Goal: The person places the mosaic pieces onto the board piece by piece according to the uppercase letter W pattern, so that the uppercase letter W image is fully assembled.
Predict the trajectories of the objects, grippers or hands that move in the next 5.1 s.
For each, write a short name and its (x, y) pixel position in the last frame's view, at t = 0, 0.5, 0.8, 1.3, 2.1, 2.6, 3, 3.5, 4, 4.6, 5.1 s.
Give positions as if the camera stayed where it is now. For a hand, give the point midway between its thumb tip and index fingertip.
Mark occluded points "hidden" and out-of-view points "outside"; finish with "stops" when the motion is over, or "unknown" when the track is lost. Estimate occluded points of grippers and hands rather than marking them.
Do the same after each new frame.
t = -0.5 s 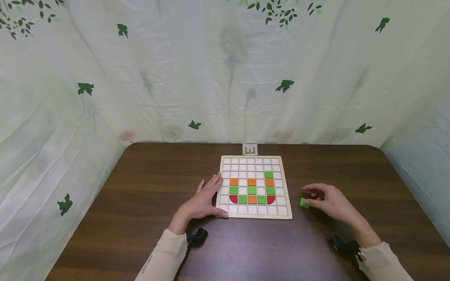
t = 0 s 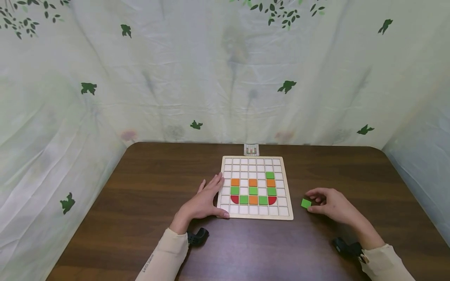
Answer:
green square mosaic tile: (306, 204) (306, 204) (306, 203) (306, 202) (297, 194) (287, 189) (279, 186) (271, 182) (263, 178) (252, 175) (245, 173)
right hand: (299, 202) (300, 206) (300, 206) (300, 204) (292, 195) (283, 190) (274, 188) (266, 183) (257, 180) (246, 176) (239, 173)

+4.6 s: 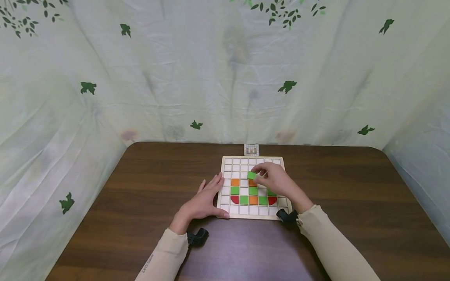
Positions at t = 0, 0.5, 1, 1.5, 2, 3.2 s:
green square mosaic tile: (252, 176) (245, 173) (238, 173) stops
right hand: (246, 176) (239, 173) (233, 173) (231, 174) (229, 174) (244, 171)

